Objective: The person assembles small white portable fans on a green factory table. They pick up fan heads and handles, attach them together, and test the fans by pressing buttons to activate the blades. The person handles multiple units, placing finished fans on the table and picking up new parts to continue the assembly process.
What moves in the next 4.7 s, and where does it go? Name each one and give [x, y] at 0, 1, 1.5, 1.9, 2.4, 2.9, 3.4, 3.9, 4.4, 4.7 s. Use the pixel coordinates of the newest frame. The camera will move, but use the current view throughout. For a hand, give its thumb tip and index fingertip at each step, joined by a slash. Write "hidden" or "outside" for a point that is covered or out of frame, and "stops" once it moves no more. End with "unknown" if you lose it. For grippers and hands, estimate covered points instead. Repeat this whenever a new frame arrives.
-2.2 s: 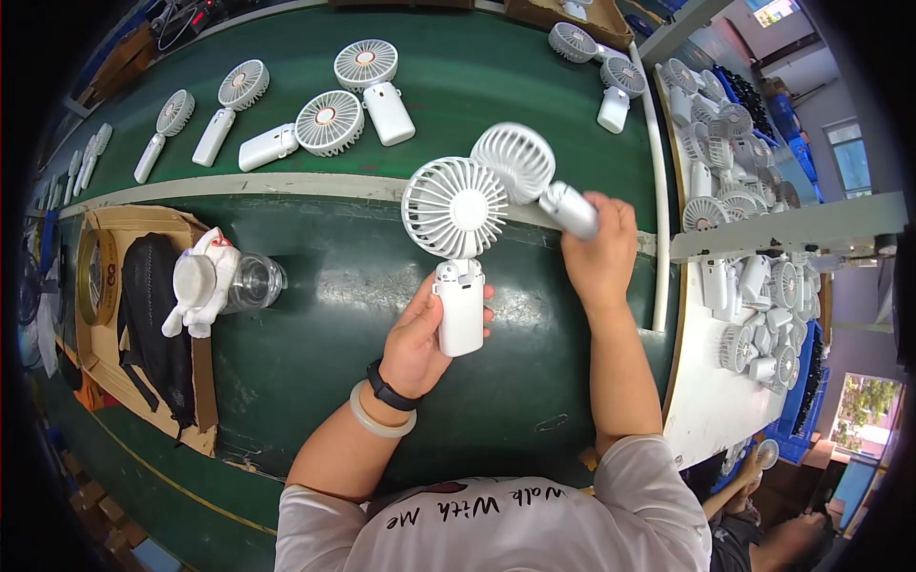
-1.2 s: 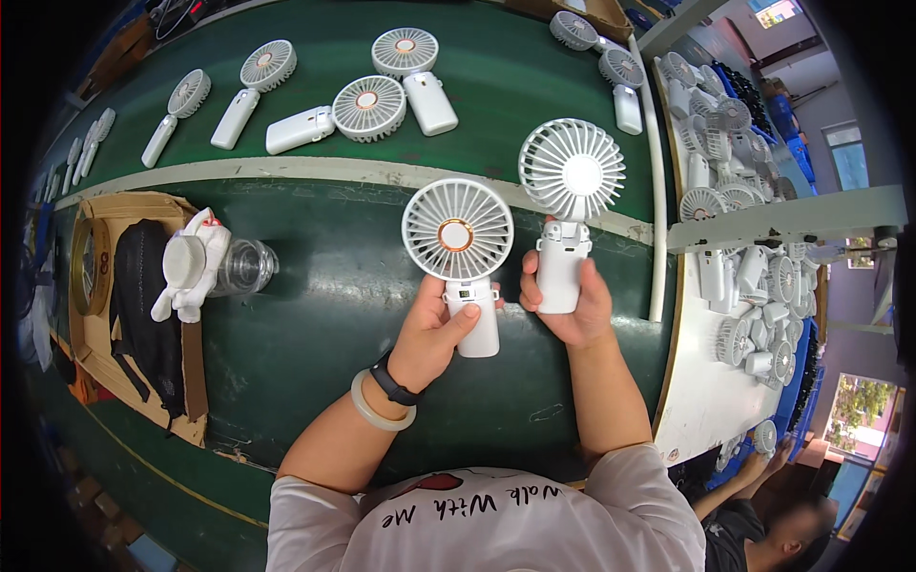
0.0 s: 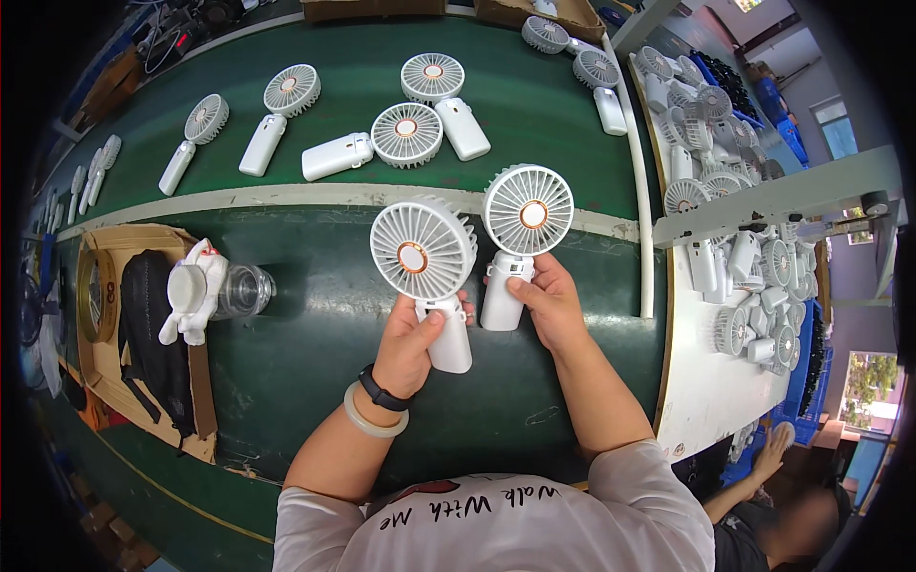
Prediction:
white handheld fan: [431, 279] [418, 285] [395, 292] [398, 295] [392, 304] [397, 312] [396, 319] [551, 269] [554, 268] [641, 327]
white handheld fan: [521, 240] [444, 262] [432, 258] [433, 260] [415, 261] [419, 260] [403, 253] [503, 232] [501, 233] [616, 270]
white handheld fan: [442, 100] [442, 100] [528, 147] [504, 203] [501, 223] [495, 224] [419, 211] [453, 247] [462, 265] [630, 317]
left hand: [438, 311]/[445, 274] [428, 317]/[439, 274] [399, 323]/[435, 267] [405, 321]/[440, 272] [414, 334]/[424, 270] [423, 342]/[426, 262] [429, 353]/[435, 284] [431, 326]/[420, 253] [419, 316]/[428, 305] [455, 538]/[473, 454]
right hand: [509, 281]/[505, 249] [496, 218]/[494, 210] [565, 193]/[529, 175] [536, 246]/[495, 232] [494, 266]/[491, 232] [490, 269]/[489, 232] [439, 358]/[452, 254] [591, 288]/[479, 250] [589, 264]/[489, 254] [619, 381]/[596, 313]

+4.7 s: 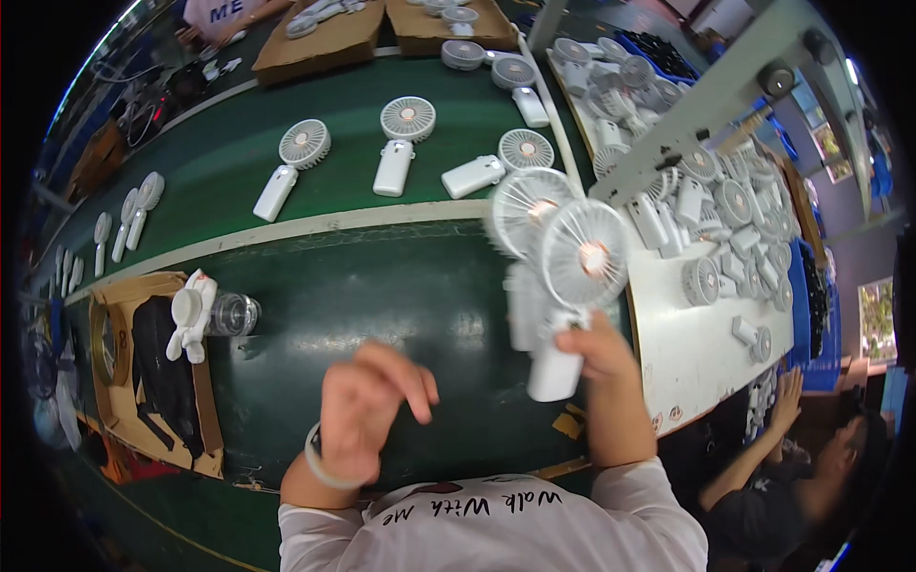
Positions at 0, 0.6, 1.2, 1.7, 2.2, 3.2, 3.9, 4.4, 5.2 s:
white handheld fan: [574, 289] [679, 296] stops
white handheld fan: [535, 240] [684, 264] [677, 259] stops
white handheld fan: [515, 265] [704, 273] hidden hidden hidden hidden hidden hidden hidden
white handheld fan: [402, 140] [402, 140] [402, 140] [432, 134] [434, 191] [434, 207] [420, 136] [444, 9] hidden
white handheld fan: [293, 164] [293, 164] [293, 164] [293, 164] [293, 164] [293, 164] [293, 164] [293, 164] [393, 204]
white handheld fan: [505, 160] [505, 160] [505, 160] [505, 160] [505, 160] [505, 160] [505, 160] [505, 160] [421, 129]
left hand: [375, 478]/[381, 395] outside [251, 527]/[237, 483] [277, 535]/[271, 511] [319, 519]/[343, 460] [407, 282]/[382, 251] [404, 280]/[391, 259] [440, 238]/[428, 203] [374, 233]/[412, 217]
right hand: [557, 342]/[534, 288] [678, 321]/[711, 300] [506, 210]/[511, 184] [443, 156]/[457, 134] [478, 220]/[416, 213] [438, 242]/[428, 220] [418, 173]/[416, 156] [484, 138]/[488, 118] [445, 175]/[455, 147]

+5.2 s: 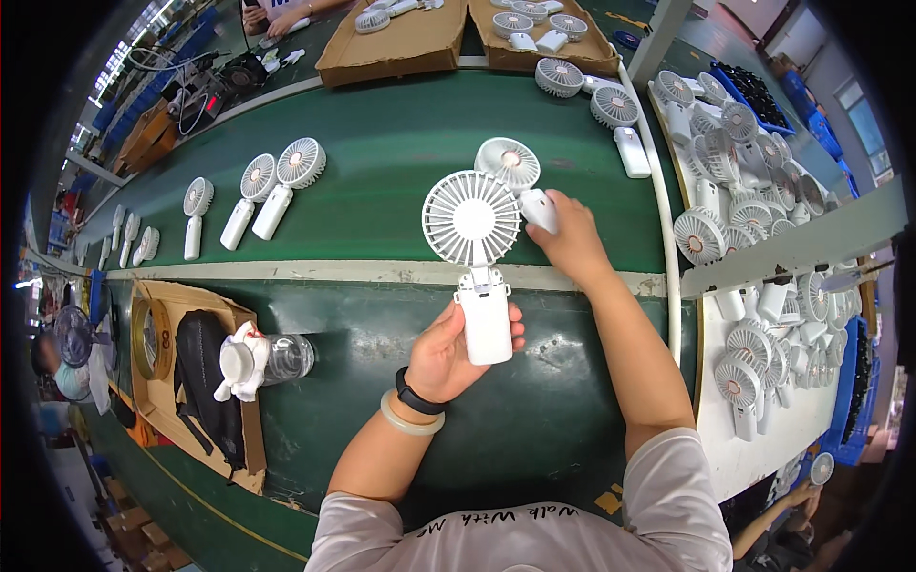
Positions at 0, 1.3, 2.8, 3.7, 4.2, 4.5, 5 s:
white handheld fan: [475, 255] [441, 276] [458, 290] [457, 308] [440, 322] [446, 320] [457, 321]
white handheld fan: [517, 179] [572, 226] [492, 256] [477, 267] [478, 271] [462, 270] [460, 271]
white handheld fan: [621, 126] [621, 126] [621, 126] [580, 184] [559, 244] [545, 257] [539, 257]
left hand: [456, 305]/[499, 289] [484, 306]/[479, 267] [479, 308]/[470, 269] [465, 330]/[487, 281] [453, 331]/[487, 280] [456, 337]/[475, 281] [458, 334]/[475, 279]
right hand: [535, 226]/[549, 194] [595, 262]/[544, 257] [522, 282]/[515, 269] [622, 225]/[569, 204] [580, 277]/[540, 272] [538, 296]/[535, 263] [532, 296]/[535, 261]

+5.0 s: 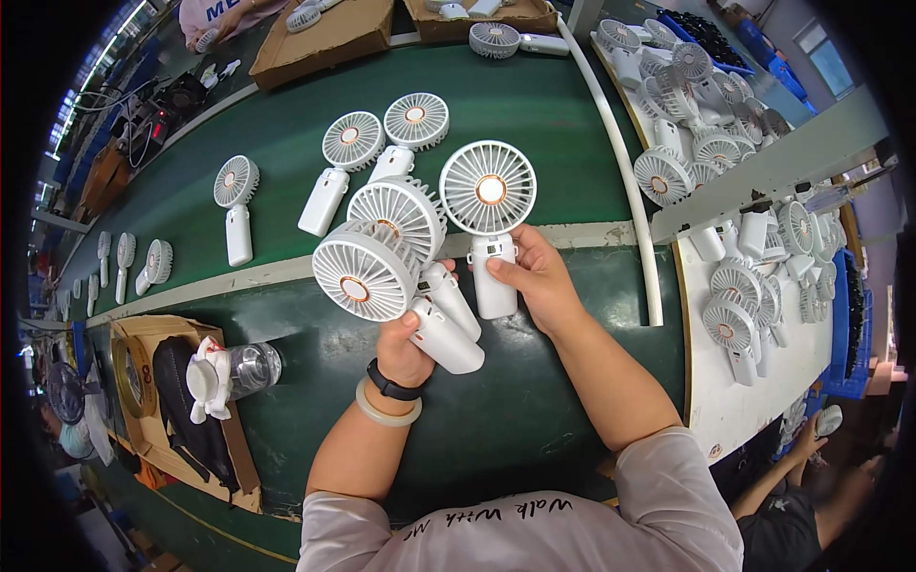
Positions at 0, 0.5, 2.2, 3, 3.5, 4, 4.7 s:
white handheld fan: [389, 296] [464, 306] hidden hidden hidden hidden hidden
white handheld fan: [411, 249] [454, 232] hidden hidden hidden hidden hidden
white handheld fan: [490, 220] [454, 204] hidden hidden hidden hidden hidden
white handheld fan: [236, 203] [236, 203] [236, 203] [236, 203] [236, 203] [366, 178] [355, 392]
left hand: [412, 314]/[426, 255] [475, 343]/[455, 282] [413, 467]/[418, 456] [405, 373]/[405, 359] [377, 261]/[365, 222] [378, 191]/[369, 187] [419, 389]/[455, 349]
right hand: [489, 263]/[488, 226] [462, 372]/[462, 273] [812, 341]/[804, 336] [769, 339]/[782, 322] [522, 271]/[515, 265] [519, 286]/[508, 275] [515, 284]/[506, 274]

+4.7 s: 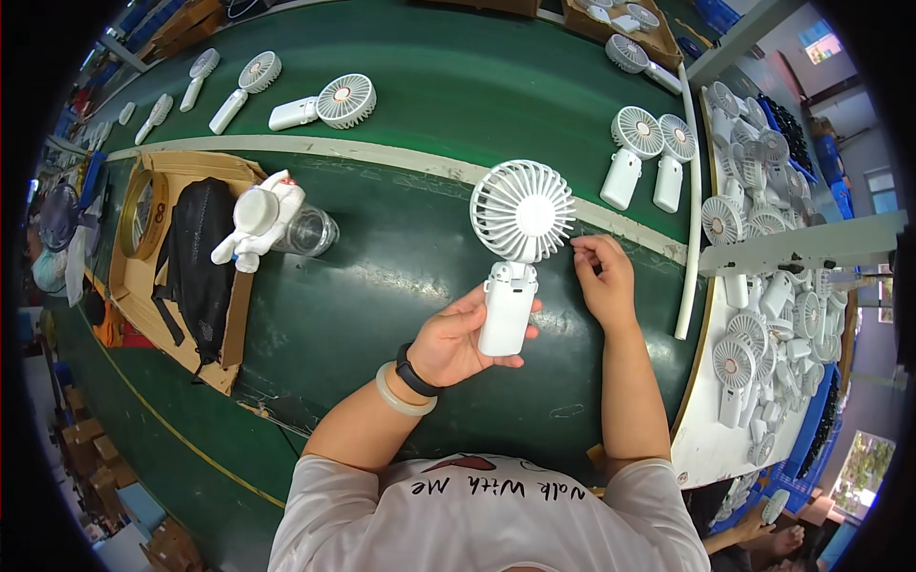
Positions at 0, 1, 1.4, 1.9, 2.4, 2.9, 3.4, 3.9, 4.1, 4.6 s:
white handheld fan: [517, 246] [517, 233] [512, 267] [505, 264] [494, 263] [507, 260] [495, 252] [496, 255] [488, 258] [468, 274]
white handheld fan: [631, 152] [608, 219] [603, 238] [602, 237] [602, 234] [590, 246] [594, 250] [601, 249] [587, 251] [527, 258]
left hand: [482, 305]/[521, 284] [489, 321]/[503, 271] [500, 308]/[501, 276] [501, 308]/[504, 286] [504, 316]/[503, 280] [508, 318]/[503, 275] [511, 343]/[505, 307] [511, 350]/[509, 298] [510, 354]/[511, 281] [520, 358]/[525, 293]
right hand: [579, 255]/[576, 242] [635, 265]/[595, 238] [627, 275]/[580, 248] [640, 277]/[588, 250] [639, 274]/[589, 249] [582, 288]/[574, 264] [574, 292]/[571, 266] [576, 292]/[575, 260] [556, 308]/[559, 266] [553, 236]/[552, 218]

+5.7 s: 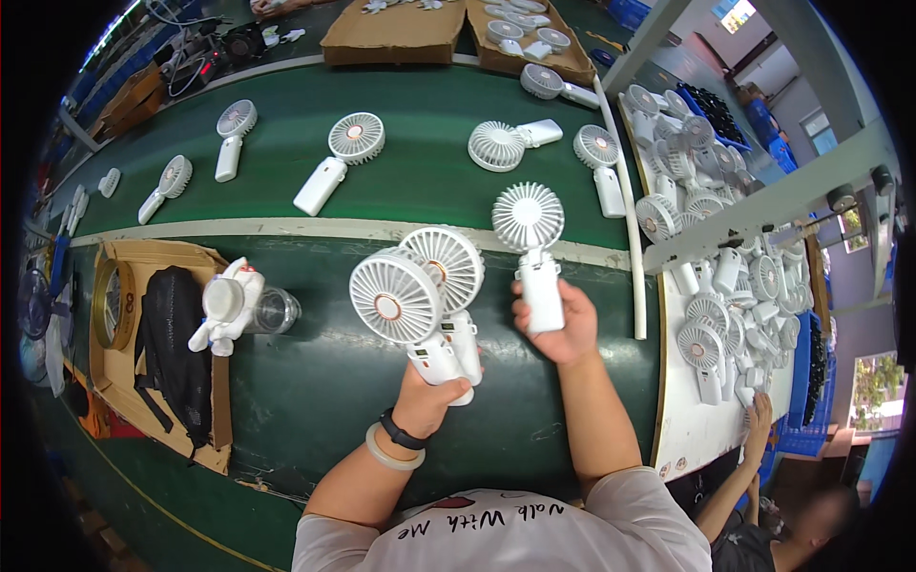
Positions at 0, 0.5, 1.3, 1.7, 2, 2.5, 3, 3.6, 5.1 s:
white handheld fan: [409, 319] [398, 320] [398, 323] [399, 323] [400, 325] [402, 326] [424, 329] [564, 298] [784, 357]
white handheld fan: [448, 296] [438, 296] [441, 299] [440, 299] [441, 299] [443, 299] [466, 282] [524, 286] [760, 360]
white handheld fan: [532, 249] [526, 256] [518, 264] [531, 262] [531, 264] [532, 271] [468, 240] [488, 295] hidden
left hand: [471, 383]/[458, 328] [461, 384]/[445, 323] [461, 388]/[444, 325] [462, 389]/[441, 323] [464, 389]/[444, 323] [468, 389]/[442, 315] [488, 392]/[473, 332] [488, 383]/[459, 321] [462, 363]/[463, 341]
right hand: [565, 278]/[530, 267] [566, 283]/[511, 276] [516, 301]/[506, 280] [514, 305]/[510, 279] [512, 306]/[509, 278] [504, 308]/[506, 274] [486, 375]/[483, 287] [590, 316]/[509, 296] [784, 351]/[773, 344]

